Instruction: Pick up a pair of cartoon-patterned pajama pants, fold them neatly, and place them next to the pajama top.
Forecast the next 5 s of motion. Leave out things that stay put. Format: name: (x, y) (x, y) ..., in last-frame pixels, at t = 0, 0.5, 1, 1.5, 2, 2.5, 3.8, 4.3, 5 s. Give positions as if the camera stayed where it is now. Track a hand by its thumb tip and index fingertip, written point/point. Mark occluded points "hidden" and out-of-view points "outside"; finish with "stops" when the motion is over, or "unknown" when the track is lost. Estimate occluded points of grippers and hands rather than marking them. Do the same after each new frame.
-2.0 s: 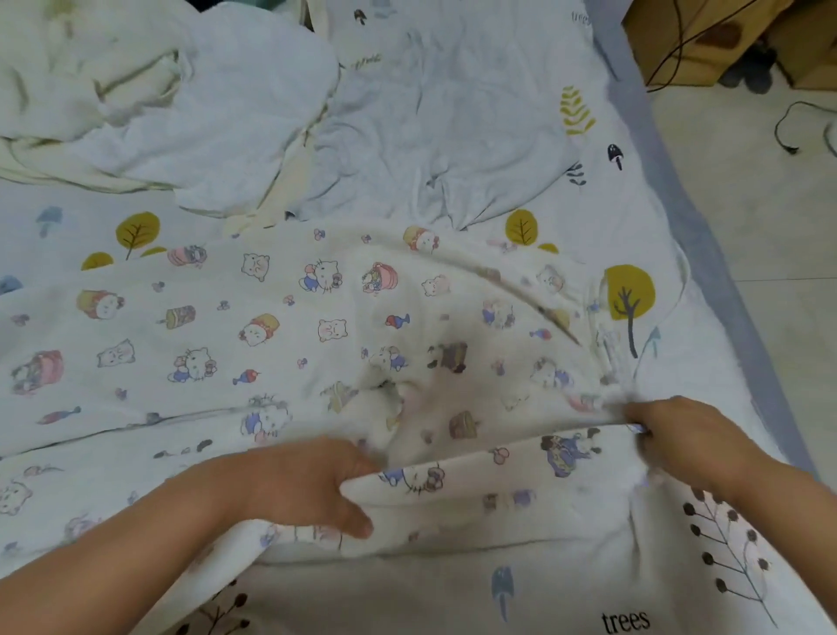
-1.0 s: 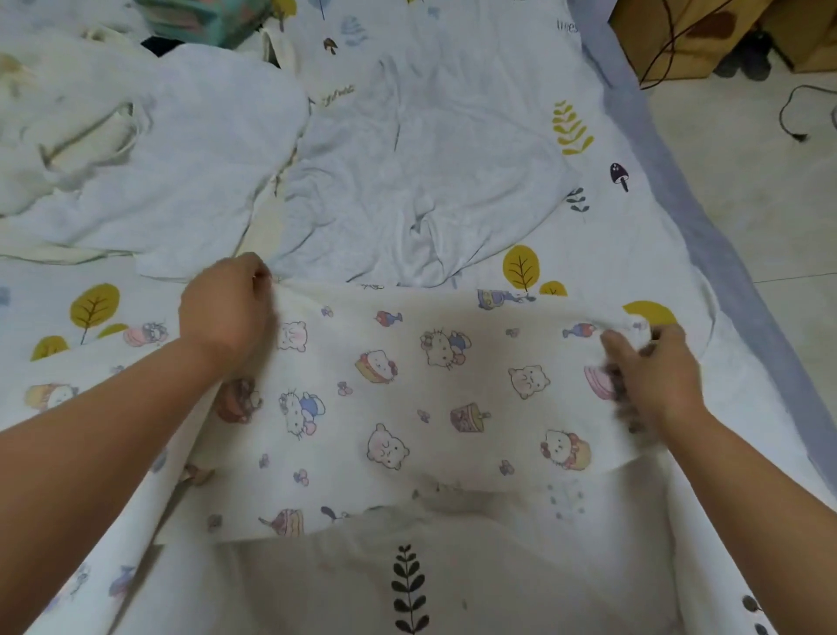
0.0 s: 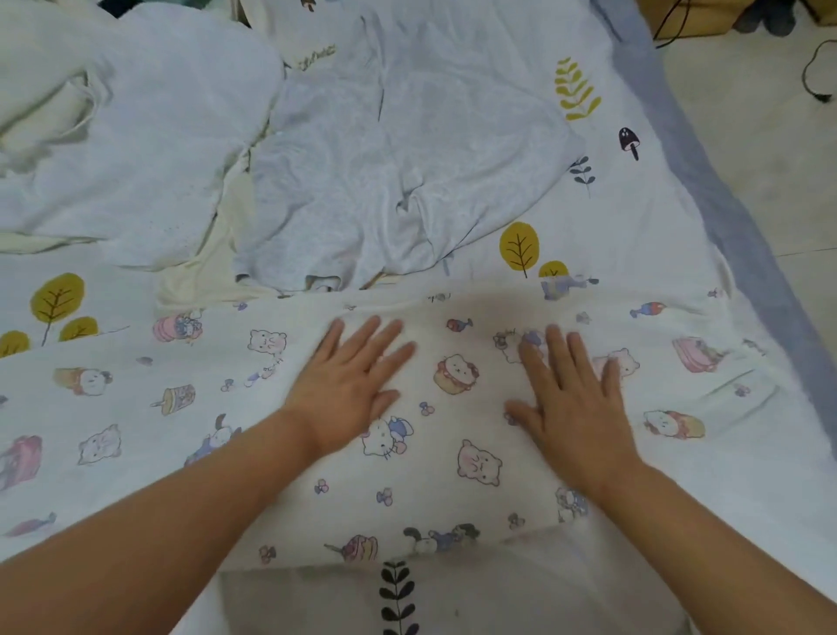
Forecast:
cartoon-patterned pajama pants: (379, 426) (342, 424) (288, 450) (111, 482) (171, 452) (151, 453) (141, 482) (351, 438) (313, 471)
left hand: (399, 387)/(412, 335) (271, 392)/(287, 399) (175, 558)/(149, 509) outside outside outside outside/(16, 468) (73, 466)/(62, 446) (67, 533)/(22, 487)
right hand: (510, 394)/(529, 329) (459, 394)/(454, 369) (224, 477)/(195, 435) (91, 333)/(116, 353) (138, 353)/(150, 323) (99, 358)/(134, 353) outside/(54, 429) (310, 448)/(361, 404) (264, 478)/(282, 406)

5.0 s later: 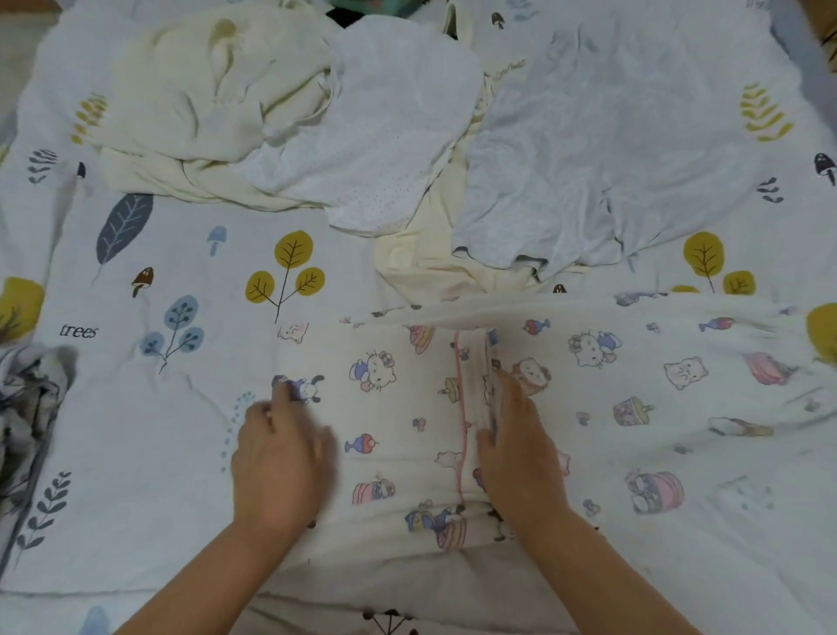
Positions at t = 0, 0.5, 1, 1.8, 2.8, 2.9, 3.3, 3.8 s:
cartoon-patterned pajama pants: (530, 419) (536, 418) (539, 413) (434, 419) (409, 425) (412, 423) (440, 412) (426, 412)
left hand: (321, 435)/(288, 392) (426, 438)/(396, 394) (432, 444)/(392, 388) (308, 371)/(361, 383) (305, 333)/(300, 332) (349, 319)/(344, 309) (444, 258)/(438, 278) (456, 394)/(439, 341)
right hand: (482, 419)/(500, 361) (484, 428)/(498, 371) (781, 423)/(780, 439) (366, 474)/(378, 426) (539, 506)/(532, 460) (544, 515)/(539, 468) (592, 495)/(573, 485) (488, 416)/(516, 354)

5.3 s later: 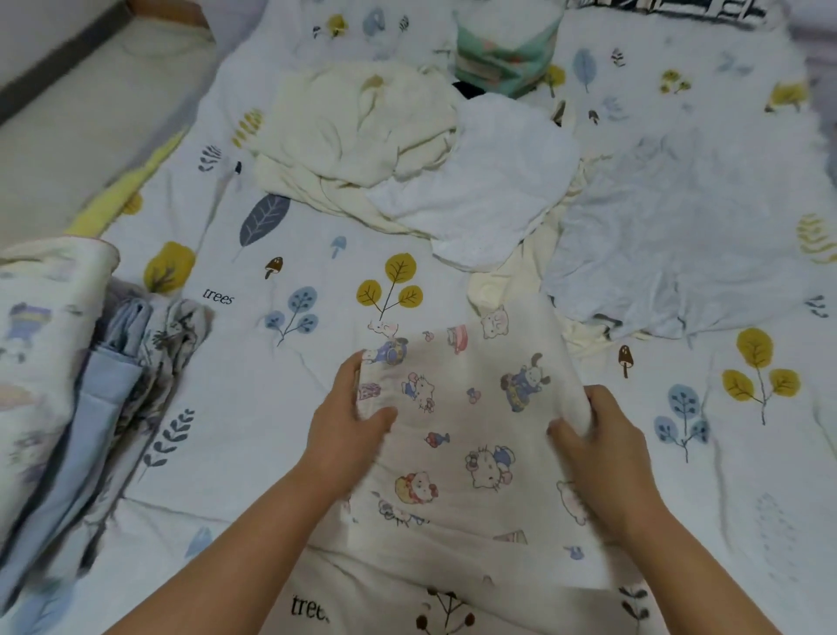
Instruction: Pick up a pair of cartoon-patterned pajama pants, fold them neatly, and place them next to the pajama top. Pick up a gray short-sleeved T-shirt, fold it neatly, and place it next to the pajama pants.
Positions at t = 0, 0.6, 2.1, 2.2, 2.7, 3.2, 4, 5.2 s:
cartoon-patterned pajama pants: (464, 439) (250, 360) outside outside (25, 305) stops
gray short-sleeved T-shirt: (674, 242) (674, 242) (674, 242) (674, 242) (674, 242) (674, 242) (674, 242) (783, 224)
left hand: (391, 408)/(372, 350) outside outside outside outside (424, 287)/(431, 268) (575, 288)/(581, 248) outside
right hand: (553, 415)/(560, 407) (210, 243)/(209, 214) outside outside (93, 254)/(127, 246) (622, 314)/(605, 304) (641, 284)/(678, 248) outside

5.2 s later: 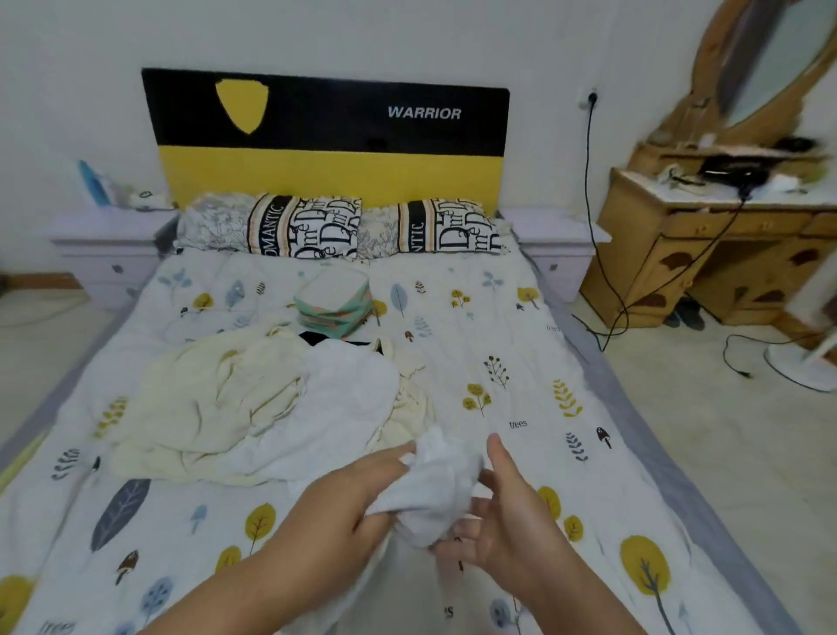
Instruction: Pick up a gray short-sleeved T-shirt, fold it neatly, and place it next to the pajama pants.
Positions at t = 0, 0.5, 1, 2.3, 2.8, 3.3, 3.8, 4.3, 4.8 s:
gray short-sleeved T-shirt: (418, 511) (341, 594) outside (48, 616) outside outside outside outside outside
left hand: (395, 495)/(441, 462) (148, 391)/(155, 329) unknown
right hand: (468, 438)/(431, 467) (321, 541)/(209, 495) unknown

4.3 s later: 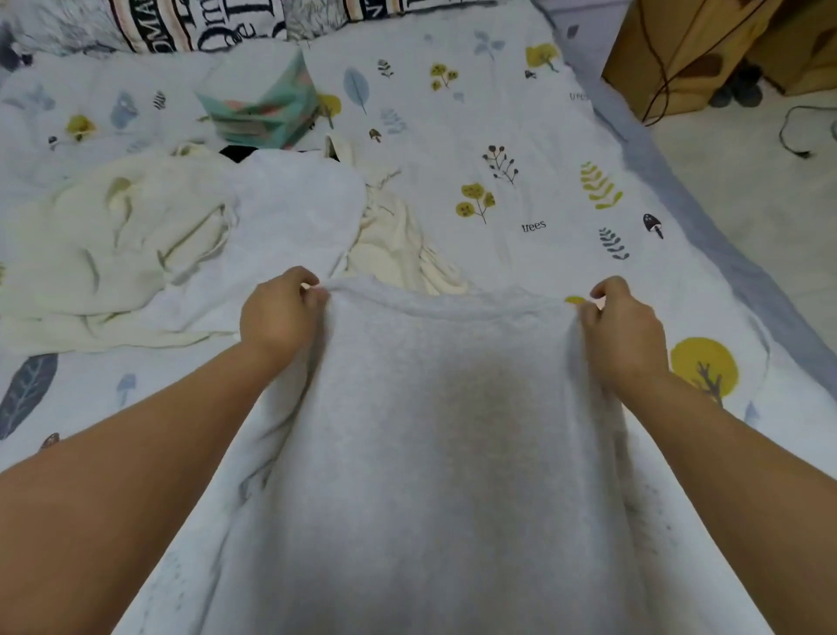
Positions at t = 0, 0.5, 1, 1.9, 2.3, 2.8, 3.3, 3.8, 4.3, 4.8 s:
gray short-sleeved T-shirt: (445, 478) (426, 492) (440, 492) (409, 488) (401, 488) (400, 489) (390, 481) (401, 480) (422, 482) (394, 485)
left hand: (316, 285)/(310, 283) (267, 353)/(250, 371) (463, 436)/(480, 389) (498, 441)/(485, 425) (450, 429)/(456, 415) (451, 419)/(460, 424) (477, 475)/(462, 420) (531, 505)/(501, 437) (320, 429)/(319, 407) (241, 370)/(235, 392)
right hand: (590, 298)/(597, 301) (584, 380)/(592, 377) (588, 429)/(615, 419) (540, 445)/(522, 436) (528, 514)/(532, 506) (574, 373)/(566, 341) (526, 368)/(543, 377) (583, 341)/(578, 354) (501, 397)/(510, 359) (439, 433)/(441, 404)

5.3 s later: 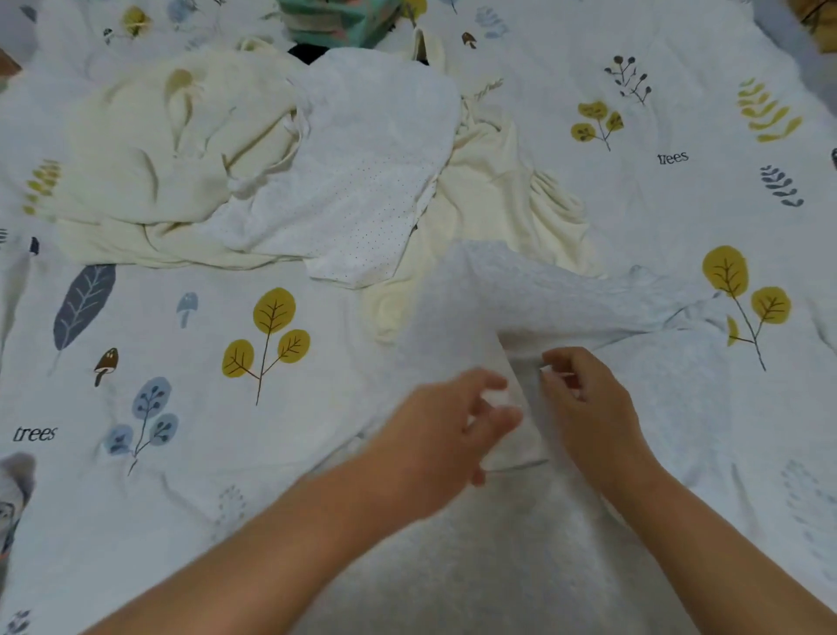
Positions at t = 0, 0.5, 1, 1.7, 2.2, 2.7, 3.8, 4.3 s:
gray short-sleeved T-shirt: (530, 465) (517, 461) (495, 450) (479, 482) (468, 594) outside (560, 533) (523, 376)
left hand: (512, 396)/(520, 395) (402, 433)/(363, 432) (306, 376)/(308, 388) (365, 415)/(354, 360) (258, 619)/(253, 543) outside (192, 489)/(227, 466) (294, 193)/(318, 218)
right hand: (543, 369)/(537, 352) (494, 331)/(513, 314) (415, 260)/(417, 252) (443, 382)/(449, 323) outside outside outside outside

